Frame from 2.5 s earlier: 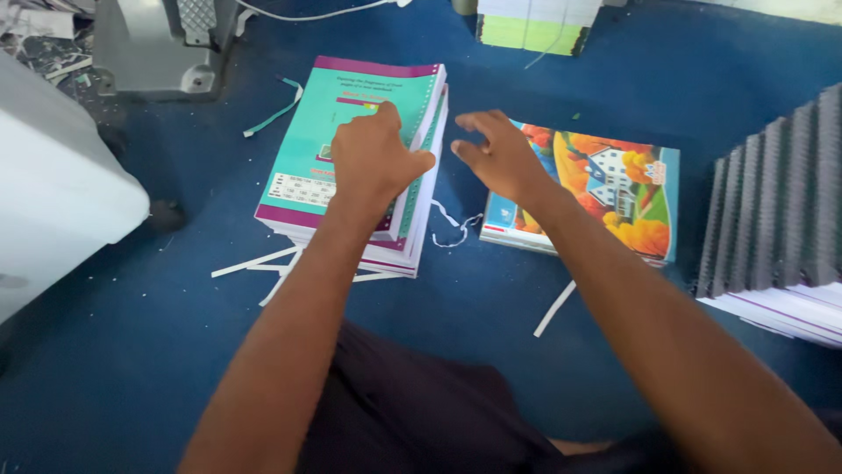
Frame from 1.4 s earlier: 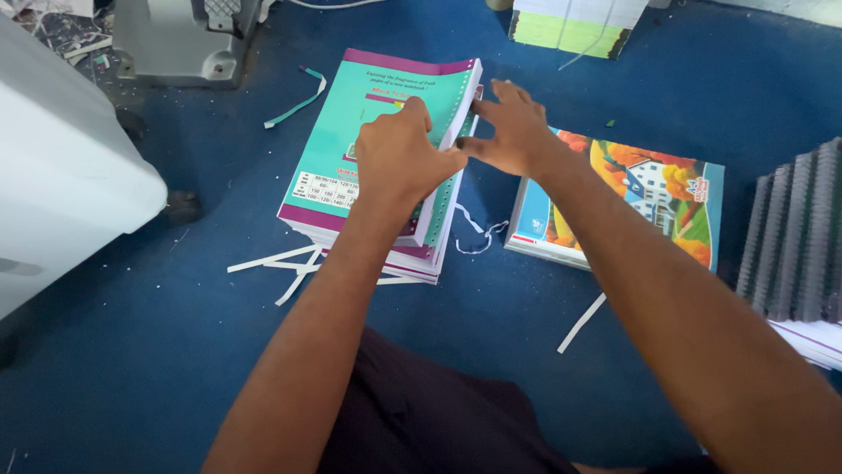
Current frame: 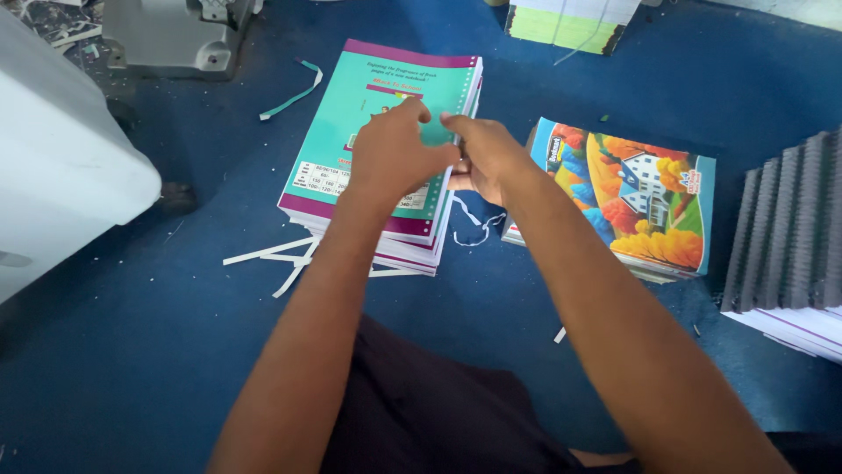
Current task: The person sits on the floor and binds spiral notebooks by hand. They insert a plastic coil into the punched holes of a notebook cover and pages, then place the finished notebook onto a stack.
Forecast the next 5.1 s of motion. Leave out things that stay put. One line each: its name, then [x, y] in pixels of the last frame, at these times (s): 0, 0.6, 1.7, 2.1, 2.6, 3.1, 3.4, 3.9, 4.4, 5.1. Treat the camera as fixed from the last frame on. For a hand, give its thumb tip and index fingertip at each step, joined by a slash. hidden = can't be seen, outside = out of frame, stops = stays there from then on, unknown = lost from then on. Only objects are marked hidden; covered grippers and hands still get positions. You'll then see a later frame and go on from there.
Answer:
teal unbound notebook with purple borders: [384, 137] [414, 124] [588, 222] [584, 249] [577, 225] [589, 221] [617, 218] [663, 153] [662, 167] [665, 168]
left hand: [445, 153]/[422, 120] [400, 135]/[427, 104] [472, 139]/[541, 209] [527, 214]/[542, 213] [533, 210]/[551, 201] [521, 202]/[551, 184] [525, 198]/[531, 197] [553, 171]/[553, 137] [563, 176]/[544, 119] [560, 160]/[551, 135]
right hand: [444, 117]/[434, 129] [468, 118]/[470, 103] [661, 253]/[635, 206] [651, 332]/[626, 283] [662, 243]/[648, 232] [672, 244]/[621, 245] [722, 231]/[690, 220] [756, 180]/[780, 147] [749, 211]/[775, 157] [750, 193]/[767, 164]

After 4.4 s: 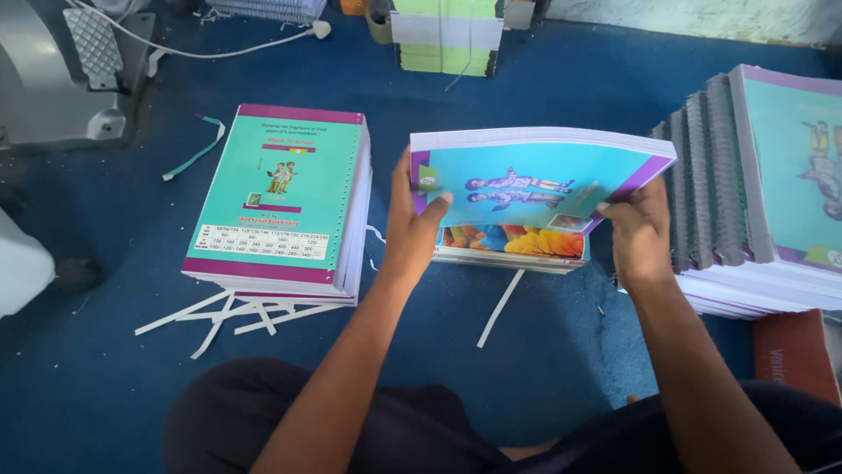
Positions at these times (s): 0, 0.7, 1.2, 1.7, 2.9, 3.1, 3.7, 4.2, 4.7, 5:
left hand: [448, 201]/[423, 153] [441, 188]/[431, 166] [452, 190]/[426, 142] [441, 179]/[438, 167] [438, 174]/[433, 158] [443, 172]/[429, 140] [443, 113]/[422, 105] [442, 128]/[445, 138] [449, 132]/[441, 135] [445, 137]/[436, 132]
right hand: [607, 210]/[615, 162] [602, 195]/[610, 168] [607, 201]/[625, 162] [603, 192]/[610, 173] [607, 186]/[617, 166] [608, 185]/[619, 160] [617, 188]/[619, 158] [665, 154]/[635, 146] [658, 145]/[633, 145] [632, 172]/[629, 153]

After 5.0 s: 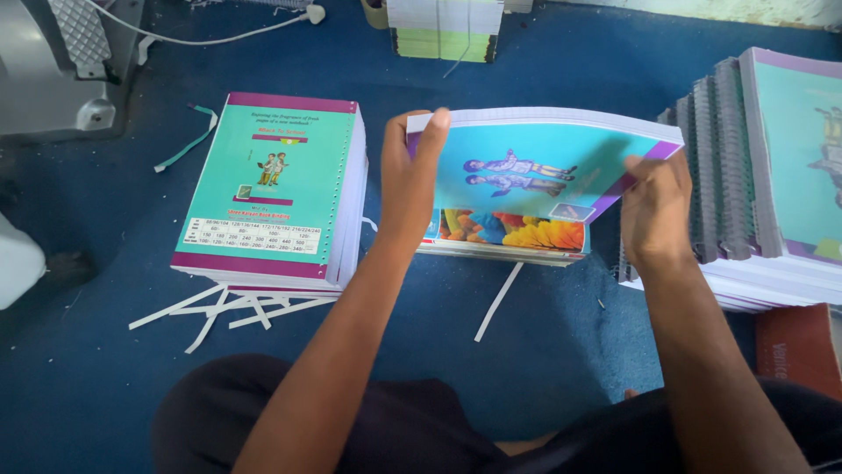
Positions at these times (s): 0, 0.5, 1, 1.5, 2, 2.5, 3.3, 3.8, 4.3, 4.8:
teal unbound notebook with purple borders: [529, 166] [533, 166] [528, 164] [527, 167] [520, 170] [518, 171] [561, 143] [569, 139] [574, 144] [564, 142]
left hand: [442, 124]/[433, 119] [441, 166]/[432, 144] [441, 168]/[428, 145] [440, 170]/[433, 150] [443, 170]/[430, 148] [443, 169]/[433, 150] [485, 171]/[487, 152] [488, 163]/[482, 138] [493, 163]/[479, 135] [486, 163]/[475, 139]
right hand: [638, 161]/[635, 141] [605, 176]/[629, 145] [597, 184]/[612, 154] [628, 140]/[652, 105] [504, 179]/[501, 104] [508, 159]/[510, 130] [618, 145]/[606, 128] [605, 169]/[599, 153] [589, 179]/[600, 156] [585, 172]/[593, 155]

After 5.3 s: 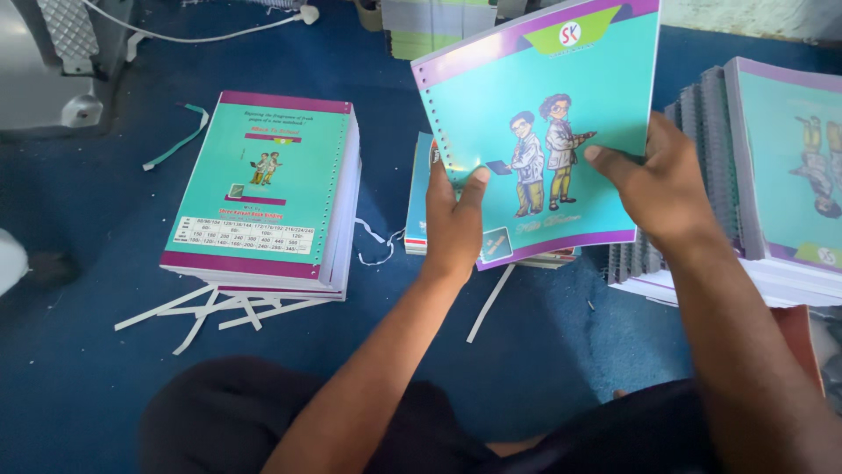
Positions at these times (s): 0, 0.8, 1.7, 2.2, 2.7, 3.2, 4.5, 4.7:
teal unbound notebook with purple borders: [546, 138] [511, 184] [503, 206] [498, 211] stops
left hand: [484, 171]/[464, 136] [494, 229]/[484, 215] [493, 241]/[482, 237] [491, 243]/[482, 237] [473, 291]/[478, 299] [489, 306]/[499, 307] [770, 276]/[752, 284] [764, 278]/[745, 286]
right hand: [594, 151]/[597, 131] [543, 163]/[545, 135] [507, 178]/[493, 132] [506, 183]/[488, 127] [504, 177]/[499, 178] [526, 206]/[523, 203] outside outside

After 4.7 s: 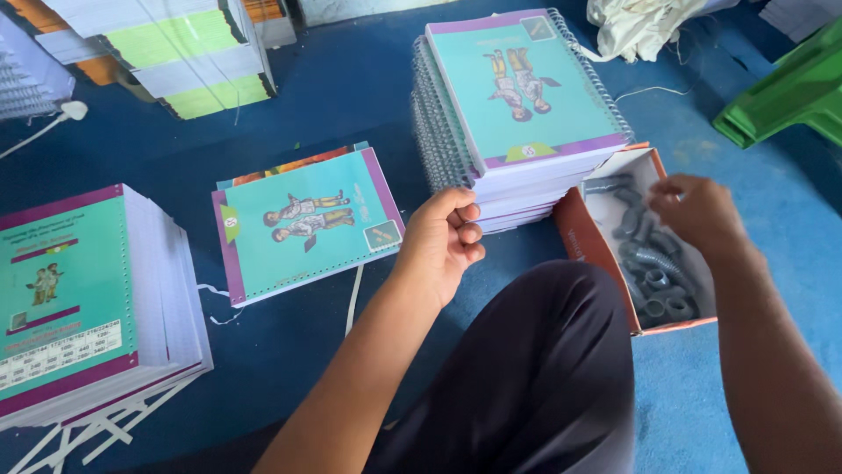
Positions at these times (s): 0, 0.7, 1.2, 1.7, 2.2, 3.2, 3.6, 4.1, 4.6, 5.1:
clear grey plastic spiral coil: hidden [673, 261] [671, 212] [658, 232] [633, 247] [651, 209] [669, 171] [424, 247] [292, 270] [283, 277]
left hand: [467, 193]/[462, 205] [441, 206]/[434, 218] [435, 211]/[428, 223] [437, 216]/[430, 227] [432, 220]/[427, 230] [415, 226]/[410, 236] [416, 226]/[412, 235] [366, 231]/[399, 208] [286, 273]/[293, 253] [276, 268]/[294, 262]
right hand: [650, 198]/[657, 192] [655, 235]/[659, 222] [705, 173]/[700, 178] [683, 200]/[672, 201] [610, 254]/[616, 245] [665, 221]/[669, 207] [710, 185]/[693, 167] [452, 263]/[434, 229] [322, 284]/[304, 259] [317, 279]/[306, 272]

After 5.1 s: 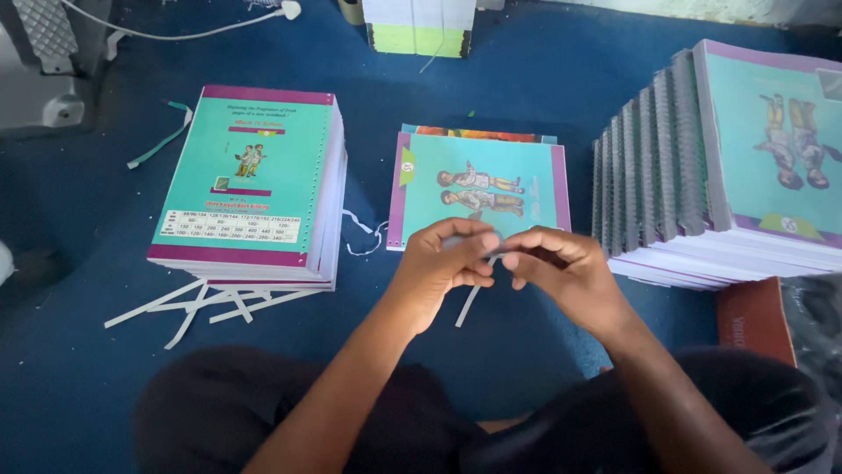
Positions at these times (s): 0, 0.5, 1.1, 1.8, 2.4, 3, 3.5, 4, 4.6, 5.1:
clear grey plastic spiral coil: [479, 248] [483, 247] [504, 241] [497, 235] [495, 162] [471, 160] [498, 205] [476, 218] stops
left hand: [487, 238]/[491, 236] [497, 253]/[493, 240] [471, 246]/[468, 240] [445, 240]/[461, 243] [330, 170]/[336, 193] [226, 169]/[235, 183] [449, 204]/[460, 218] [474, 229]/[474, 217] [477, 238]/[484, 227] [479, 235]/[482, 227]
right hand: [510, 262]/[500, 251] [513, 266]/[507, 260] [586, 215]/[577, 224] [577, 205]/[572, 215] [661, 135]/[658, 142] [703, 147]/[703, 152] [582, 178]/[578, 184] [556, 192]/[546, 194] [508, 223]/[504, 216] [501, 232]/[495, 220]

